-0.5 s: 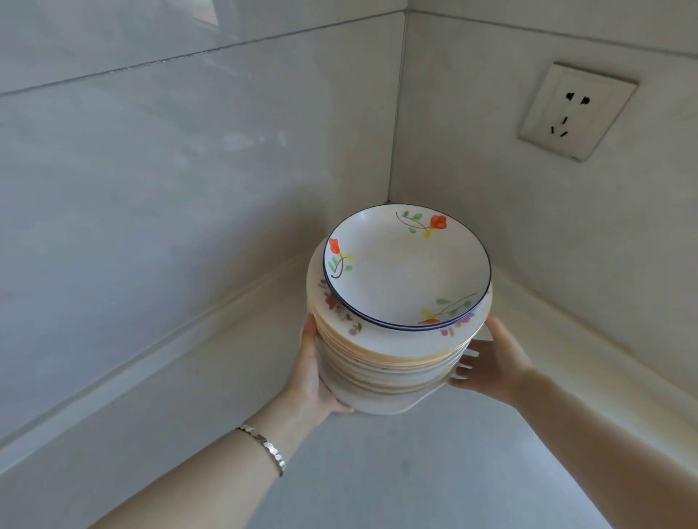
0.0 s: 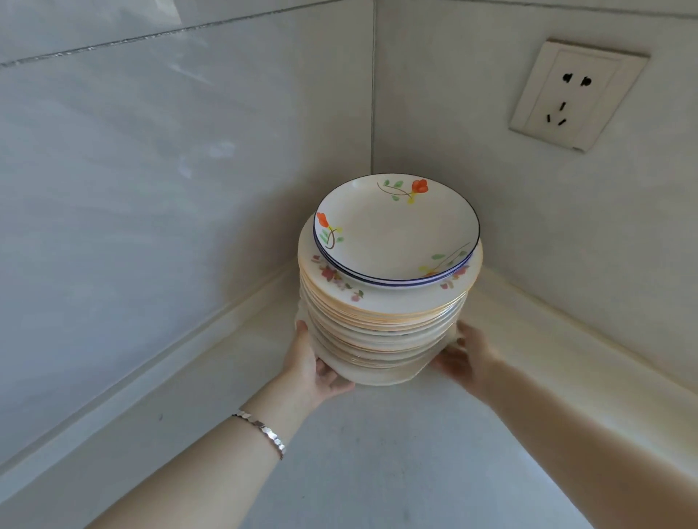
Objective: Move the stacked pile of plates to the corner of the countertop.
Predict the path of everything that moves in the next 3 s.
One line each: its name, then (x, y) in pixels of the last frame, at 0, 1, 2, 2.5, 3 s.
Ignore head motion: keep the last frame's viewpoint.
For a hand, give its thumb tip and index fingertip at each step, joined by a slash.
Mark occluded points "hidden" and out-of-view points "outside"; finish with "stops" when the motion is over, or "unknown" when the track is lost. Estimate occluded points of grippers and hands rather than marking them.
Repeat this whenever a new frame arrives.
stack of floral plates: (389, 279) (393, 259) (390, 265) stops
left hand: (315, 319)/(342, 333) (340, 347)/(345, 342) (320, 181)/(312, 193) (312, 201)/(316, 197) (310, 219)/(311, 222)
right hand: (452, 320)/(439, 337) (422, 343)/(423, 343) (462, 170)/(458, 177) (455, 206)/(437, 187) (466, 234)/(455, 230)

